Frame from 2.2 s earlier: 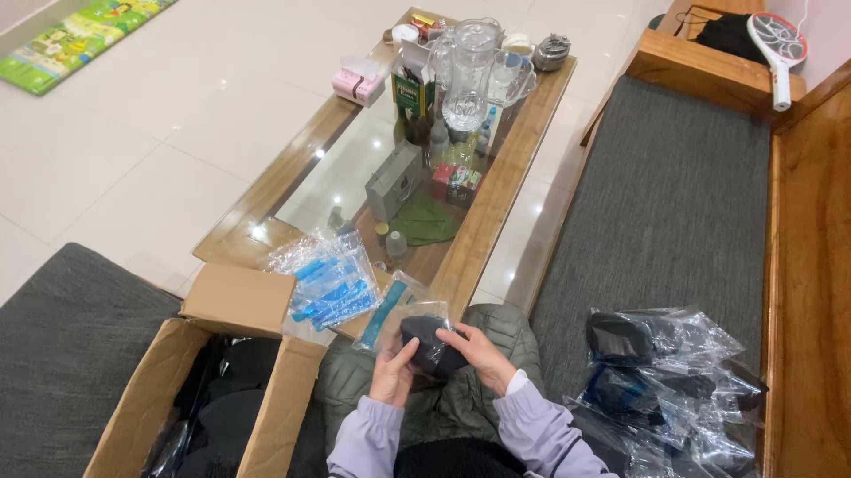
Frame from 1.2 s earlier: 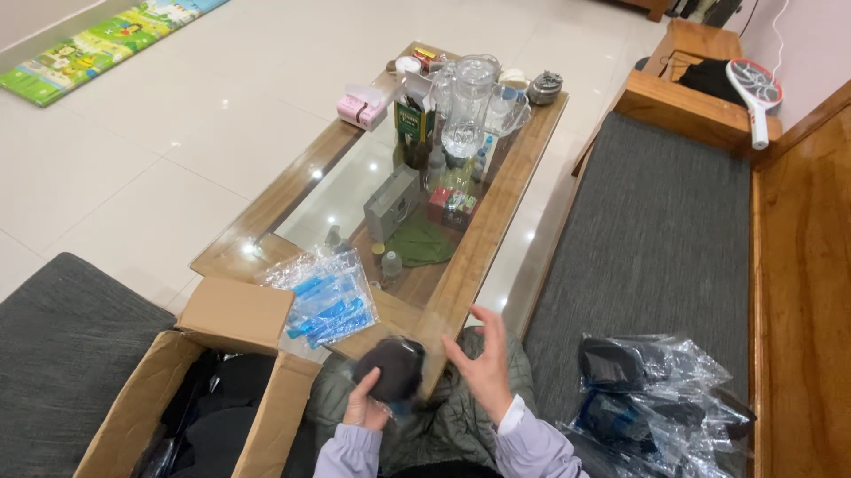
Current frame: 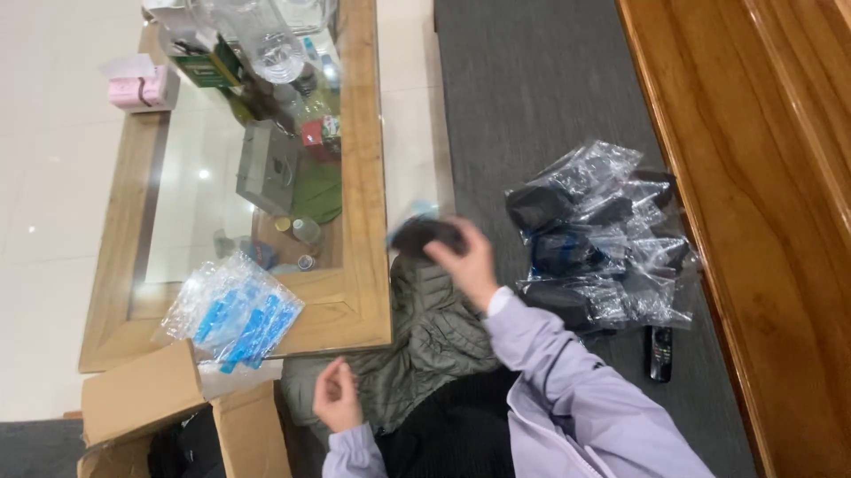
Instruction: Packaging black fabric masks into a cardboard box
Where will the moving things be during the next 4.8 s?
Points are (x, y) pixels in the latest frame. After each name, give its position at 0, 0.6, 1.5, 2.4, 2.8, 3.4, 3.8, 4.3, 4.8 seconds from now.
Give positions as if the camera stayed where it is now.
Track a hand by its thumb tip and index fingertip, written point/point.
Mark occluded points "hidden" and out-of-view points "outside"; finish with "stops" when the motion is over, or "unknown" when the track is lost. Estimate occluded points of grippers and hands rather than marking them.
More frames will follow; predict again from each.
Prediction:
clear plastic bag of black masks: (425, 236) (550, 256) (543, 258) stops
stack of black fabric masks: hidden hidden outside outside outside outside outside outside (354, 319)
left hand: (343, 365)/(342, 359) (359, 370)/(358, 363) outside outside outside outside/(224, 472) outside outside (344, 345)/(338, 315)
right hand: (428, 246)/(441, 220) (549, 252)/(593, 238) (415, 293)/(403, 286) (416, 298)/(407, 297) (418, 297)/(409, 296) (412, 290)/(416, 293) (413, 296)/(407, 295) (426, 270)/(417, 268) (363, 323)/(343, 312)

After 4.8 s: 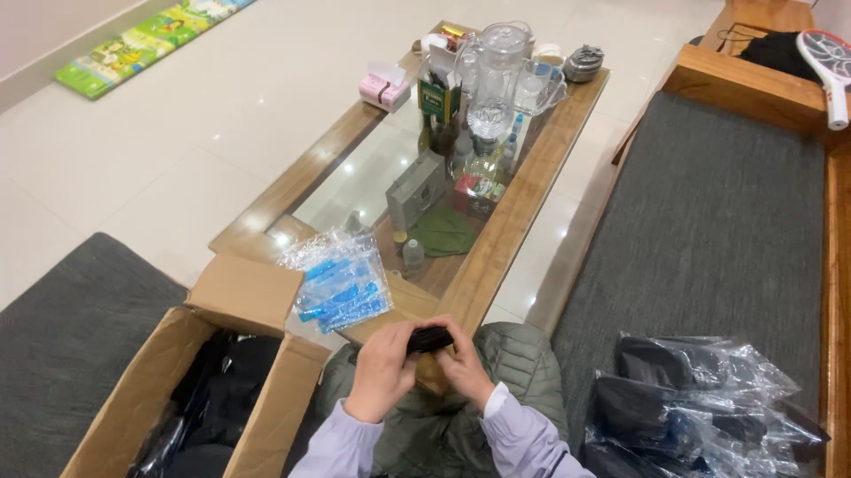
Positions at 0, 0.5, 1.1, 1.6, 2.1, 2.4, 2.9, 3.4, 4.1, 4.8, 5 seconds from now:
stack of black fabric masks: (428, 340) (430, 338) (404, 338) (395, 341) (394, 344) (393, 344) (366, 359) stops
left hand: (409, 357)/(422, 327) (404, 355)/(424, 322) (419, 373)/(416, 353) (423, 347)/(405, 337) (421, 343)/(403, 337) (420, 355)/(402, 341) (389, 365)/(383, 361) (390, 372)/(378, 360) (389, 376)/(377, 356) (392, 376)/(380, 359) (393, 376)/(384, 363)
right hand: (436, 349)/(426, 328) (437, 348)/(426, 329) (430, 345)/(426, 320) (429, 351)/(437, 311) (426, 355)/(430, 324) (425, 356)/(421, 350) (451, 331)/(453, 334) (450, 331)/(464, 324) (447, 334)/(456, 315) (407, 356)/(412, 328) (398, 367)/(406, 332)

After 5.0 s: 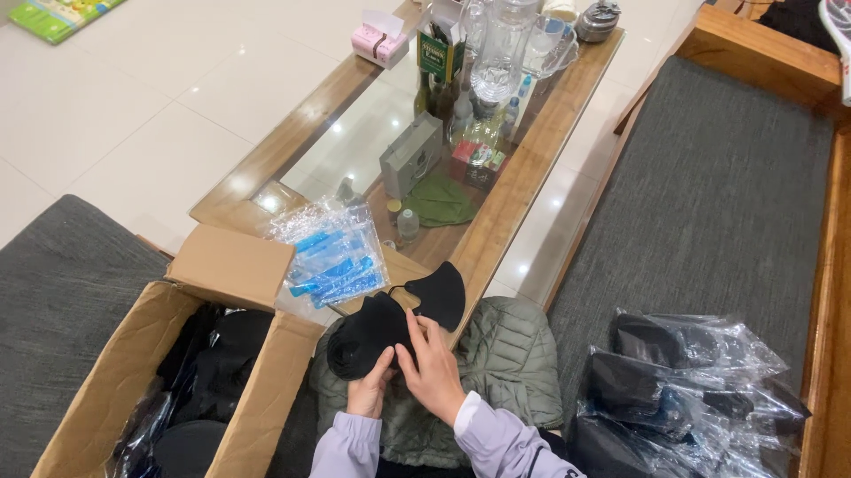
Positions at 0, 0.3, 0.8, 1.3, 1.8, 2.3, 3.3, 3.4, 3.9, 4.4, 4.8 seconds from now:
black fabric mask: hidden hidden hidden (388, 320) (438, 293) (441, 293) stops
right hand: (400, 346)/(408, 310) (401, 349)/(412, 312) (401, 349)/(398, 345) (407, 344)/(402, 341) (457, 308)/(457, 305) (455, 309)/(457, 298) (404, 326)/(405, 298) (404, 326)/(403, 299) (401, 340)/(407, 308) (399, 345)/(404, 342) (406, 341)/(404, 317)

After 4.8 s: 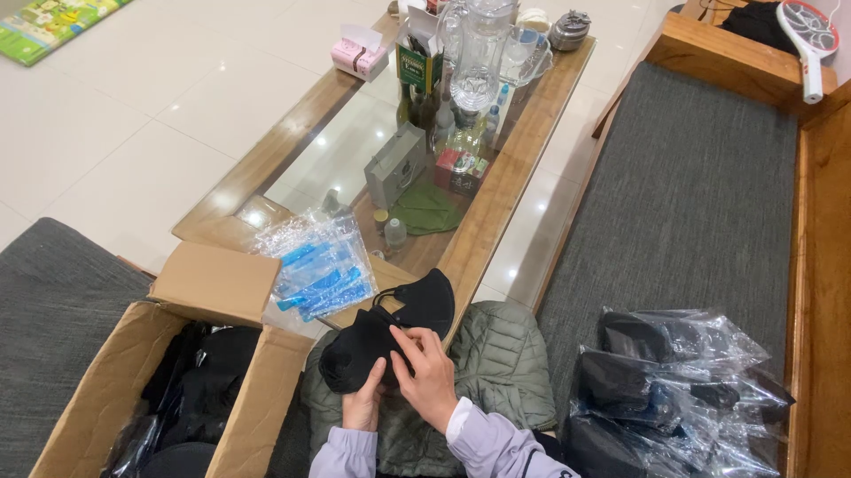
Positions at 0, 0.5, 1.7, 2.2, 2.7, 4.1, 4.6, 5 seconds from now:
black fabric mask: hidden hidden hidden (369, 339) (414, 300) (426, 299) stops
left hand: (383, 362)/(369, 343) (384, 364)/(367, 345) (386, 364)/(367, 344) (384, 366)/(370, 346) (360, 369)/(364, 351) (387, 367)/(368, 345) stops
right hand: (396, 351)/(392, 327) (395, 353)/(398, 344) (397, 352)/(396, 342) (399, 348)/(395, 345) (437, 310)/(440, 313) (407, 340)/(407, 317) (395, 355)/(394, 340) (400, 352)/(401, 344)

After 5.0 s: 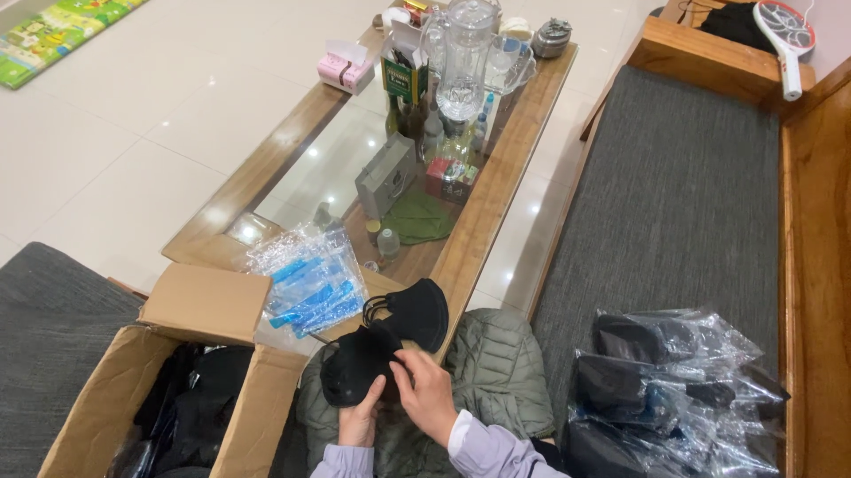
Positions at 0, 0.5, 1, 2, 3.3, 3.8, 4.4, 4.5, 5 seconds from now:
black fabric mask: (368, 352) (412, 311) (414, 311) (416, 310) (419, 313) hidden hidden hidden hidden
black fabric mask: hidden hidden hidden hidden (369, 352) (408, 309) (417, 313) stops
left hand: (382, 379)/(361, 359) (356, 377)/(356, 366) (366, 375)/(361, 370) (371, 375)/(353, 358) (381, 378)/(366, 361) (356, 378)/(362, 363) (366, 377)/(370, 370) stops
right hand: (395, 364)/(396, 356) (428, 321)/(434, 323) (431, 323)/(439, 302) (432, 324)/(437, 303) (393, 365)/(392, 358) (431, 317)/(432, 319) (434, 323)/(440, 299) stops

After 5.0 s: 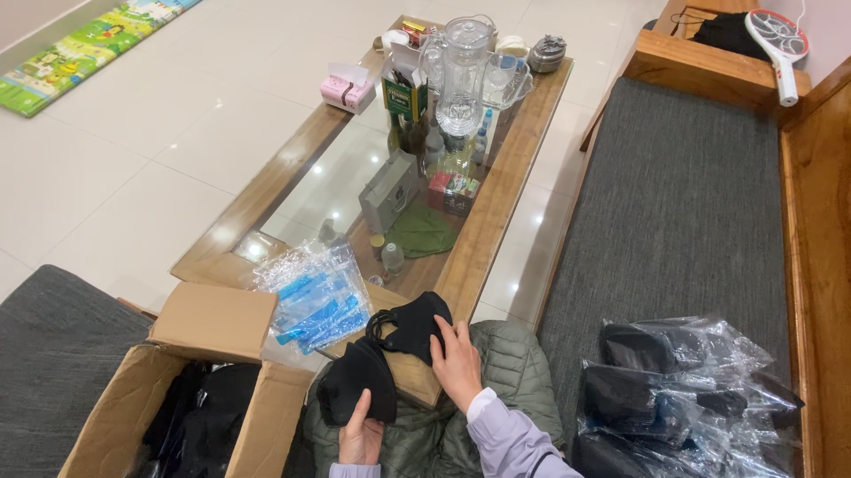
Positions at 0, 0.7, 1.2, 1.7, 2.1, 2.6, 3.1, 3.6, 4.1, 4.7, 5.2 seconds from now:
black fabric mask: hidden hidden hidden hidden (373, 368) (402, 329) (417, 324) stops
left hand: (369, 391)/(371, 384) (388, 396)/(362, 371) (393, 396)/(368, 371) (378, 389)/(364, 372) (378, 395)/(361, 372) (354, 399)/(363, 382) (373, 399)/(359, 378) (374, 396)/(358, 378) (383, 396)/(362, 374) (392, 398)/(372, 373) (375, 390)/(360, 372)
right hand: (433, 337)/(436, 316) (398, 357)/(400, 329) (394, 365)/(390, 344) (388, 389)/(390, 382) (400, 368)/(396, 362) (425, 340)/(430, 342) (434, 341)/(443, 317) (433, 341)/(433, 323) (420, 345)/(417, 329) (391, 365)/(390, 354) (386, 390)/(386, 380)

